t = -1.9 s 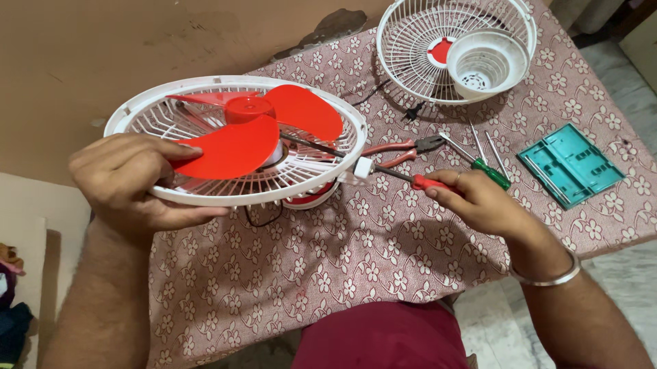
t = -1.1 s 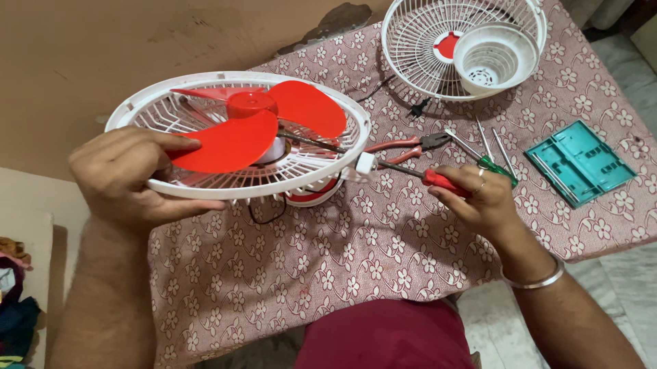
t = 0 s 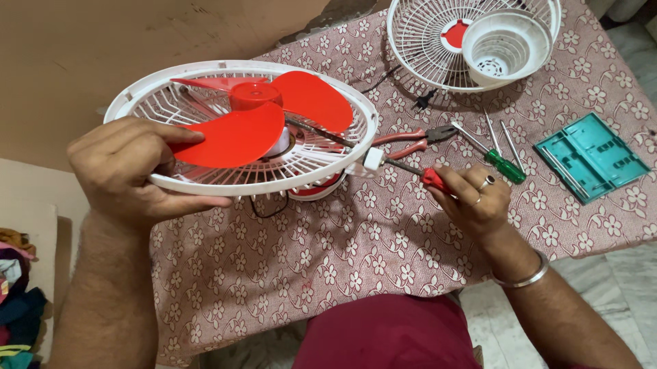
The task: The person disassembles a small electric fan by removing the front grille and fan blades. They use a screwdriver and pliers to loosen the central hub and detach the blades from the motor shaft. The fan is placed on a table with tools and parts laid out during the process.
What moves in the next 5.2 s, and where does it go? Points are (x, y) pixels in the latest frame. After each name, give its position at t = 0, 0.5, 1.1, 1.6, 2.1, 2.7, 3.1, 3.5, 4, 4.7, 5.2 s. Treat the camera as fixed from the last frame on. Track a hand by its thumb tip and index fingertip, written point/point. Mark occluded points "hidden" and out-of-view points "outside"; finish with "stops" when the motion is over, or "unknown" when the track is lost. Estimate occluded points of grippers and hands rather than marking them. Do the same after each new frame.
long red-handled screwdriver: (390, 161) (390, 160) (396, 148) (396, 144) (398, 139) (396, 138) stops
left hand: (230, 192)/(167, 170) (229, 191)/(169, 167) (227, 192)/(166, 172) (222, 182)/(165, 155) (237, 206)/(222, 135) (233, 209)/(225, 146) (231, 206)/(225, 147) (230, 205)/(222, 146) (229, 205)/(223, 148) stops
right hand: (425, 183)/(437, 168) (426, 179)/(438, 168) (435, 166)/(448, 152) (448, 166)/(438, 148) (444, 155)/(435, 143) (445, 151)/(436, 142) (445, 153)/(435, 147) (448, 153)/(435, 147) (446, 158)/(440, 137) (446, 150)/(432, 154) (444, 156)/(433, 143)

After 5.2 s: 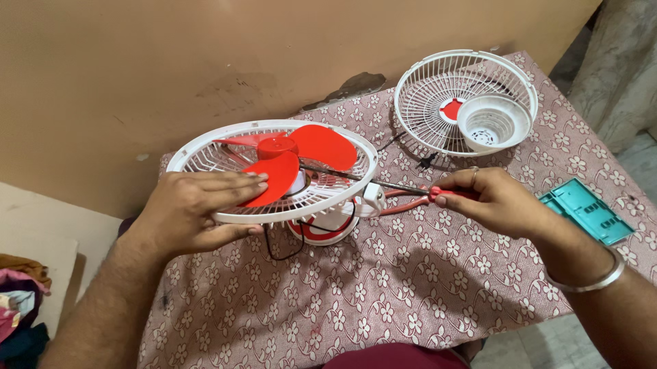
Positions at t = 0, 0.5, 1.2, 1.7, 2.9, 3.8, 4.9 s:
white table fan with red blades: (280, 176) (281, 177) (282, 179) (286, 173) (285, 177) (292, 167) (290, 170)
long red-handled screwdriver: (395, 187) (396, 187) (395, 190) (398, 191) (396, 193) (392, 194) (390, 210)
left hand: (257, 233)/(261, 187) (242, 209)/(259, 176) (295, 145)/(291, 146) (301, 136)/(292, 144) (299, 147)/(290, 150) (233, 194)/(256, 157) (226, 234)/(281, 147)
right hand: (441, 202)/(432, 191) (441, 201)/(433, 191) (442, 202)/(431, 202) (443, 201)/(432, 207) (443, 201)/(435, 211) (440, 207)/(430, 211) (434, 225)/(424, 229)

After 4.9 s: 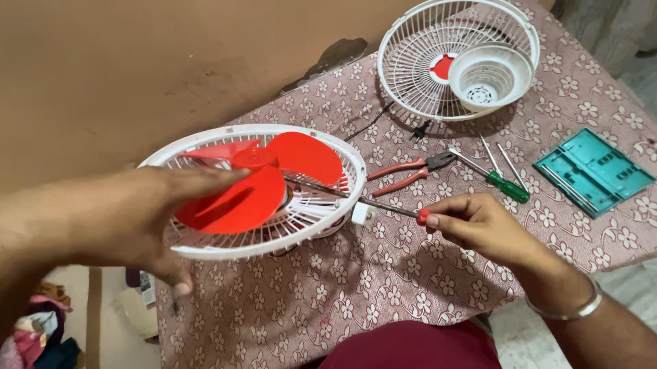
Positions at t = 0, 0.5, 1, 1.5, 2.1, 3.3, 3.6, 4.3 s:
white table fan with red blades: (259, 191) (256, 187) (250, 190) (249, 190) (250, 191) (246, 197) stops
left hand: (194, 281)/(245, 165) (267, 160)/(262, 144) (234, 178)/(260, 141) (233, 175)/(258, 142) (234, 178)/(256, 141) (231, 178)/(252, 147) stops
right hand: (430, 219)/(421, 222) (423, 219)/(413, 221) (426, 218)/(415, 216) (426, 217)/(415, 215) (430, 220)/(423, 218) (420, 226)/(418, 214) (425, 225)/(418, 215) (417, 230)/(422, 216)

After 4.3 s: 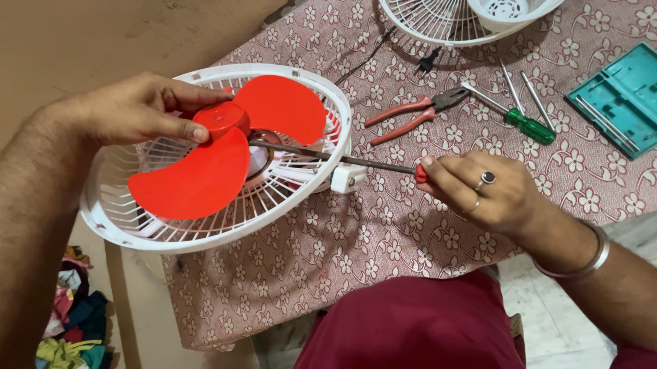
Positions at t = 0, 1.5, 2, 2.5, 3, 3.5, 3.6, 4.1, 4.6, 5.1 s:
left hand: (203, 137)/(229, 96) (199, 136)/(222, 95) (205, 139)/(222, 99) (207, 141)/(222, 99) (206, 141)/(222, 100) (200, 137)/(219, 99) (198, 136)/(218, 98) (192, 127)/(211, 89) (193, 130)/(215, 92) (199, 132)/(218, 90)
right hand: (422, 182)/(428, 166) (430, 175)/(422, 164) (432, 172)/(423, 164) (427, 182)/(423, 167) (421, 187)/(426, 169) (420, 189)/(426, 168) (426, 184)/(423, 166) (428, 166)/(418, 161) (432, 180)/(432, 156) (423, 185)/(427, 171)

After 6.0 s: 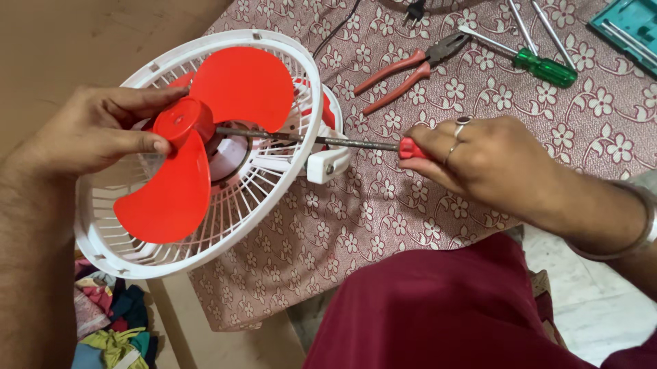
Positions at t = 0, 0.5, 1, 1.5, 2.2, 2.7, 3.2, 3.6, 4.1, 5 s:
long red-handled screwdriver: (349, 142) (349, 146) (351, 136) (348, 121) (359, 134) (354, 129) (351, 133) (353, 143) stops
left hand: (166, 146)/(180, 93) (165, 152)/(178, 101) (202, 114)/(191, 84) (189, 86)/(196, 90) (196, 91)/(192, 76) (187, 86)/(190, 76) (187, 83)/(189, 86) (187, 79)/(179, 104) (190, 80)/(182, 105) (194, 82)/(189, 104)
right hand: (409, 169)/(418, 146) (406, 161)/(414, 134) (411, 165)/(411, 136) (398, 145)/(406, 126) (418, 148)/(423, 119) (415, 146)/(421, 116) (411, 149)/(420, 118) (435, 144)/(417, 121) (427, 127)/(417, 111) (413, 158)/(414, 120)

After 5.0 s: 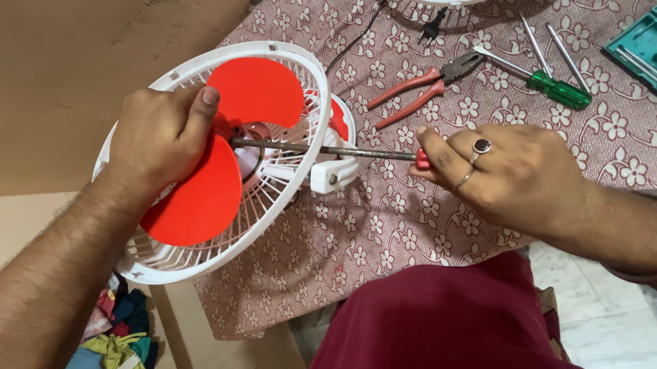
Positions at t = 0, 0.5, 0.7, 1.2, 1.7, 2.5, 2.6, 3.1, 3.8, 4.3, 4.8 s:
long red-handled screwdriver: (364, 153) (366, 154) (365, 155) (368, 153) (366, 154) (369, 158) (369, 158) (369, 163) (369, 167) stops
right hand: (425, 174)/(427, 137) (426, 180)/(428, 138) (430, 179)/(429, 142) (436, 180)/(430, 147) (441, 172)/(431, 139) (438, 181)/(435, 144) (433, 182)/(438, 142) (430, 186)/(443, 155) (439, 187)/(420, 165) (441, 193)/(427, 163) (436, 197)/(427, 169)

